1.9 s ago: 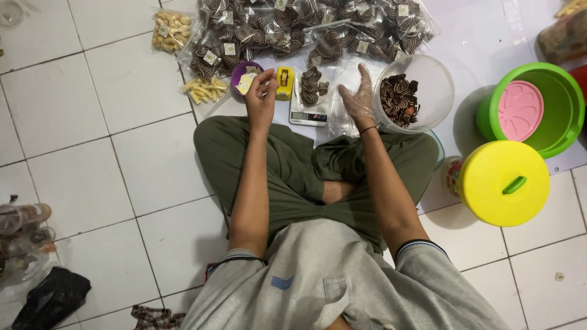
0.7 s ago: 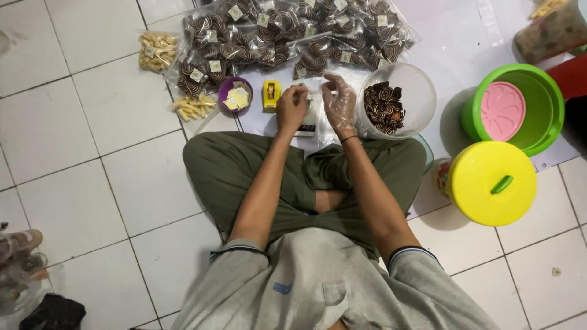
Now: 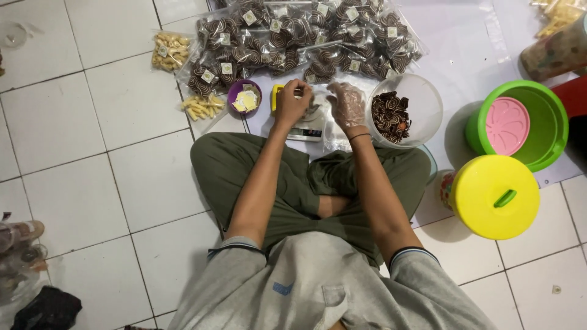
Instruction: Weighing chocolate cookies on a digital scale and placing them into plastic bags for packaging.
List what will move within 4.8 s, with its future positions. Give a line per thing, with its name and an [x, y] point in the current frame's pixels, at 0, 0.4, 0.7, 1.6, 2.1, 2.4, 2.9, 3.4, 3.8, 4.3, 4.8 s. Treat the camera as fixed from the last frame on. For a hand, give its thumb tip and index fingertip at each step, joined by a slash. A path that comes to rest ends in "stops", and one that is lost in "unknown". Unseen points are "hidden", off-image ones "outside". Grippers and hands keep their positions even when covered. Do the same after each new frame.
left hand: [308, 90]/[308, 91] [305, 96]/[305, 89] [302, 91]/[303, 86] [306, 92]/[310, 83] [300, 95]/[307, 83] [301, 94]/[306, 82] [295, 90]/[305, 73] [293, 100]/[297, 86] [276, 95]/[276, 78] [272, 93]/[273, 78] [375, 109]/[360, 102]
right hand: [327, 97]/[328, 91] [321, 84]/[321, 83] [323, 86]/[328, 74] [381, 117]/[379, 116] [393, 101]/[394, 96] [319, 95]/[319, 89] [324, 84]/[331, 69] [341, 91]/[348, 88] [343, 90]/[359, 82] [341, 91]/[359, 79] [387, 114]/[393, 105]

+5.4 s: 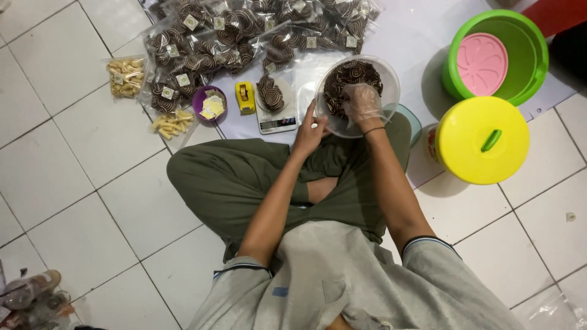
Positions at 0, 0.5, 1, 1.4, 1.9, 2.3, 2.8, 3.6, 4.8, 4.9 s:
translucent plastic tub of cookies: [358, 95] [367, 91] [371, 73] [380, 63] stops
chocolate swirl cookie: hidden hidden [365, 52] [306, 71] [317, 59] [303, 73] [287, 94] [287, 94] hidden hidden
left hand: [326, 119]/[315, 101] [337, 113]/[324, 83] [349, 86]/[330, 65] [275, 100]/[272, 87] [255, 106]/[254, 96] [253, 105]/[251, 94] [253, 102]/[253, 92] [250, 102]/[251, 91] [273, 95]/[266, 81] [262, 90]/[257, 79]
right hand: [343, 102]/[351, 87] [358, 80]/[350, 65] [366, 57]/[377, 49] [310, 73]/[311, 62] [325, 57]/[320, 54] [307, 71]/[310, 66] [321, 58]/[318, 54] [304, 76]/[312, 61] [289, 74]/[296, 36] [300, 79]/[312, 50]

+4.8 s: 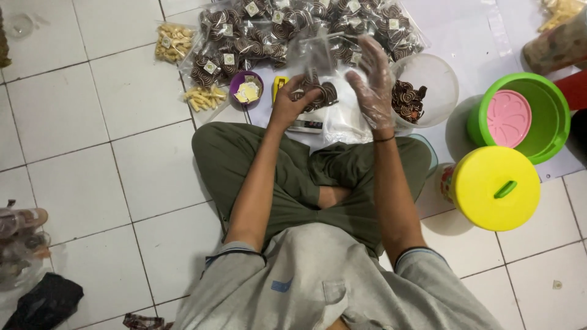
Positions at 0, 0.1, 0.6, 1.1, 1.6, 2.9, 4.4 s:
clear plastic bag of chocolate cookies: [315, 88] [311, 83] [337, 100] [339, 96] [333, 94] [335, 91] [343, 90]
small square paper label: hidden hidden hidden hidden hidden [242, 68] [335, 85]
left hand: [318, 91]/[312, 77] [309, 83]/[305, 73] [277, 59]/[293, 51] [255, 86]/[256, 80] [257, 90]/[256, 82] [245, 65]/[242, 65] [335, 79]/[337, 74]
right hand: [348, 72]/[363, 40] [353, 80]/[367, 59] [359, 90]/[337, 98] [358, 88]/[338, 94] [349, 83]/[332, 88] [357, 84]/[336, 85] [377, 68]/[357, 69]

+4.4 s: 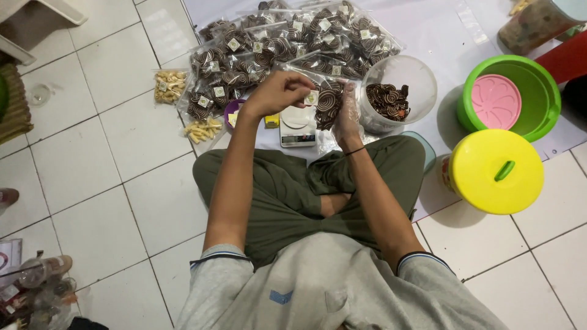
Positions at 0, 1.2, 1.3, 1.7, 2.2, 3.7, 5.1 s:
clear plastic bag of chocolate cookies: [326, 101] [327, 99] [327, 99] [325, 99] [324, 101] [303, 112] [323, 110]
small square paper label: [312, 97] [278, 71] [287, 77] [292, 85] [294, 85] hidden [310, 103]
left hand: [310, 91]/[312, 87] [277, 66]/[278, 65] [284, 77]/[286, 76] [293, 84]/[290, 81] [293, 83]/[294, 80] [305, 102]/[300, 104] [322, 109]/[317, 105]
right hand: [350, 76]/[334, 80] [357, 90]/[346, 82] [354, 90]/[347, 83] [342, 92]/[347, 83] [335, 95]/[349, 84] [298, 98]/[311, 86] [337, 90]/[334, 89]

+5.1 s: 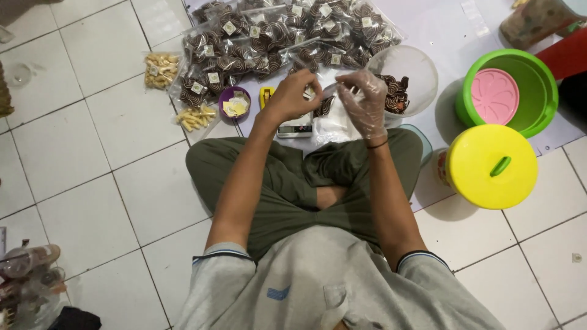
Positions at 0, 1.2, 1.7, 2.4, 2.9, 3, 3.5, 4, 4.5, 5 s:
clear plastic bag of chocolate cookies: [323, 101] [333, 88] [325, 101] [317, 106] [316, 108] [316, 108] [317, 109] [325, 98] [321, 93] [316, 106]
small square paper label: [309, 93] [288, 72] [267, 74] [309, 102] [317, 111] [317, 112] [320, 111] [322, 110] [325, 109] hidden
left hand: [321, 99]/[316, 96] [310, 75]/[309, 74] [298, 90]/[277, 77] [310, 107]/[300, 103] [314, 110]/[313, 111] [312, 111]/[312, 112] [310, 101]/[308, 108] [306, 82]/[306, 79] [319, 85]/[320, 78] [309, 91]/[315, 86]
right hand: [339, 81]/[336, 79] [363, 87]/[337, 75] [349, 87]/[331, 82] [334, 82]/[312, 79] [329, 88]/[314, 84] [327, 86]/[316, 87] [335, 88]/[323, 92] [350, 84]/[329, 88] [349, 85]/[336, 79] [331, 78]/[328, 77]

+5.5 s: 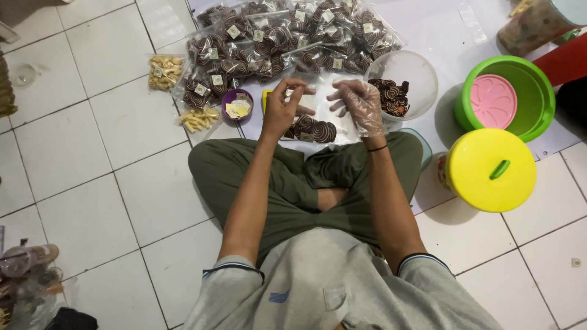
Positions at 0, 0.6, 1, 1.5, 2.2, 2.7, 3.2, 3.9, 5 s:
clear plastic bag of chocolate cookies: [314, 122] [312, 122] [309, 119] [311, 117] [307, 113] [310, 110] [319, 114] [312, 111] [312, 111]
left hand: [300, 86]/[305, 84] [298, 86]/[303, 80] [295, 86]/[300, 83] [289, 84]/[297, 84] [297, 84]/[297, 88] [299, 91]/[301, 87] [296, 90]/[297, 86] [295, 89]/[292, 82] [297, 90]/[297, 87]
right hand: [341, 86]/[335, 84] [336, 86]/[330, 82] [336, 88]/[330, 81] [342, 89]/[333, 82] [332, 85]/[329, 87] [335, 88]/[335, 86] [339, 89]/[336, 83] [331, 91]/[330, 84] [330, 93]/[329, 87]

